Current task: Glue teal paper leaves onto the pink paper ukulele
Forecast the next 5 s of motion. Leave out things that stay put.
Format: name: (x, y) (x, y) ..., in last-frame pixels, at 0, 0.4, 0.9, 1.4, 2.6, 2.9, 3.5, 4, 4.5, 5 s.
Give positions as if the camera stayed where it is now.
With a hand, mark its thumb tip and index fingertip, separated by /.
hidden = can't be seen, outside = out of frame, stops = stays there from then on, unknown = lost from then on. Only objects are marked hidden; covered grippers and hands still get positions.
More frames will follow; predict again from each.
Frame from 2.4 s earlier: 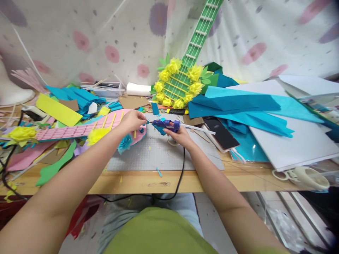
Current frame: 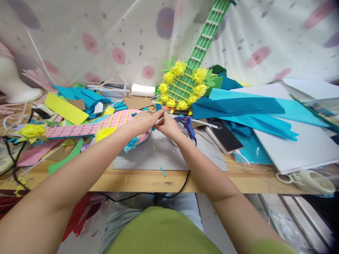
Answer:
small teal paper leaf: (153, 128) (154, 127) (152, 128) (151, 130) (148, 131) stops
left hand: (152, 123)/(159, 114) (149, 120)/(157, 111) (134, 125)/(134, 121) (146, 127)/(147, 127) (145, 128)/(146, 129) (132, 117)/(131, 118) (60, 132)/(66, 131) (63, 138)/(68, 135) (64, 137)/(69, 135) (90, 109)/(95, 109)
right hand: (156, 127)/(157, 120) (156, 127)/(155, 123) (153, 129)/(154, 126) (152, 130)/(155, 127) (149, 131)/(152, 129) (151, 131)/(152, 129) (150, 133)/(150, 128) (150, 134)/(150, 127) (149, 134)/(149, 128) (152, 132)/(152, 125)

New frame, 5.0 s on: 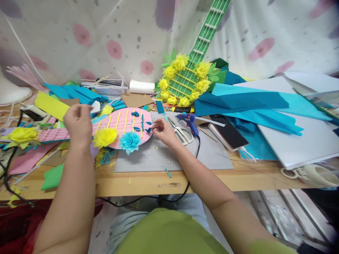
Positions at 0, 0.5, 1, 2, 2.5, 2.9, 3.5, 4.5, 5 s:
small teal paper leaf: hidden hidden hidden (150, 110) (166, 123) (170, 122) (165, 116) stops
left hand: (86, 109)/(92, 109) (147, 122)/(149, 121) (147, 122)/(151, 121) (147, 113)/(153, 108) (167, 127)/(174, 108) (168, 127)/(172, 122) (163, 118)/(163, 119) (161, 120)/(159, 113) (160, 120)/(159, 113)
right hand: (154, 131)/(154, 124) (169, 128)/(170, 126) (176, 131)/(178, 131) (178, 131)/(180, 131) (169, 123)/(172, 121) (171, 124)/(174, 122) (187, 125)/(195, 126) (180, 126)/(180, 128) (179, 127)/(179, 129)

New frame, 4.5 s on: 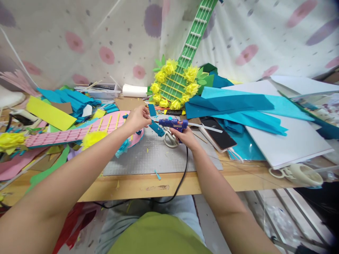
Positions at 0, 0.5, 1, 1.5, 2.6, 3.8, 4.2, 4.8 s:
small teal paper leaf: (152, 119) (153, 119) (153, 119) (144, 120) (140, 129) stops
left hand: (151, 123)/(149, 116) (150, 123)/(149, 116) (151, 123)/(149, 117) (143, 119)/(141, 114) (138, 128)/(141, 130) (127, 134)/(132, 123) (131, 134)/(136, 125) (128, 134)/(137, 123)
right hand: (169, 128)/(170, 131) (168, 129)/(170, 131) (170, 127)/(172, 130) (174, 123)/(179, 123) (175, 125)/(179, 126) (149, 129)/(146, 123) (144, 131)/(140, 124) (138, 131)/(138, 124)

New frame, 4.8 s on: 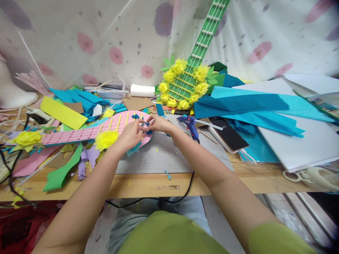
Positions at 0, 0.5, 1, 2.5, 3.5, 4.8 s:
left hand: (139, 133)/(146, 123) (140, 130)/(147, 121) (141, 130)/(148, 121) (139, 128)/(148, 119) (135, 120)/(129, 124) (157, 106)/(154, 105)
right hand: (147, 131)/(147, 123) (149, 130)/(149, 123) (149, 130)/(151, 124) (155, 132)/(150, 124) (182, 137)/(185, 140) (184, 124)/(188, 124)

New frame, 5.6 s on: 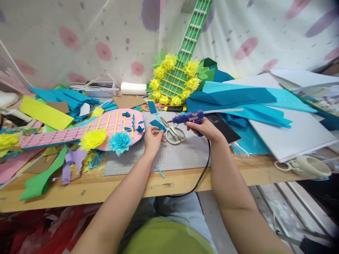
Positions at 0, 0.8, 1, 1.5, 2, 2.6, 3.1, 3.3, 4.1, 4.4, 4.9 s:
blue hot glue gun: (190, 118) (181, 122) (181, 122) (181, 122) (184, 117) (182, 116) stops
small teal paper leaf: (164, 131) (164, 131) (164, 131) (164, 131) (164, 131) (163, 129) (162, 131) (160, 131) (158, 132) (144, 134) (142, 131)
left hand: (163, 130)/(158, 129) (162, 131)/(155, 128) (163, 131)/(155, 128) (163, 131)/(155, 128) (163, 131)/(156, 127) (163, 129)/(160, 128) (162, 127)/(159, 127) (161, 127)/(158, 127) (136, 107)/(135, 110) (133, 118)/(131, 117) (129, 119)/(131, 120)
right hand: (185, 122)/(189, 129) (177, 128)/(185, 132) (177, 127)/(185, 132) (176, 127)/(184, 132) (180, 121)/(183, 127) (178, 121)/(183, 120) (166, 126)/(169, 127) (158, 126)/(161, 125) (159, 130)/(160, 128) (146, 135)/(148, 133) (143, 135)/(145, 133)

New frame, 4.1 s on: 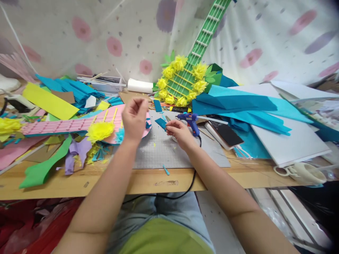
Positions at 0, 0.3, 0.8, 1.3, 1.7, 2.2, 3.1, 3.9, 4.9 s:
small teal paper leaf: (166, 129) (152, 130) (150, 127) stops
left hand: (150, 101)/(148, 104) (142, 113)/(140, 112) (138, 114)/(140, 115) (142, 119)/(143, 119) (139, 123)/(143, 120) (145, 130)/(145, 121) (147, 127)/(149, 120) (141, 120)/(141, 112) (148, 129)/(149, 120)
right hand: (167, 127)/(168, 126) (153, 131)/(155, 130) (150, 131)/(152, 130) (149, 131)/(151, 129) (149, 130)/(150, 128) (149, 130)/(152, 128) (155, 132)/(151, 125) (160, 129)/(156, 119) (157, 135)/(150, 129)

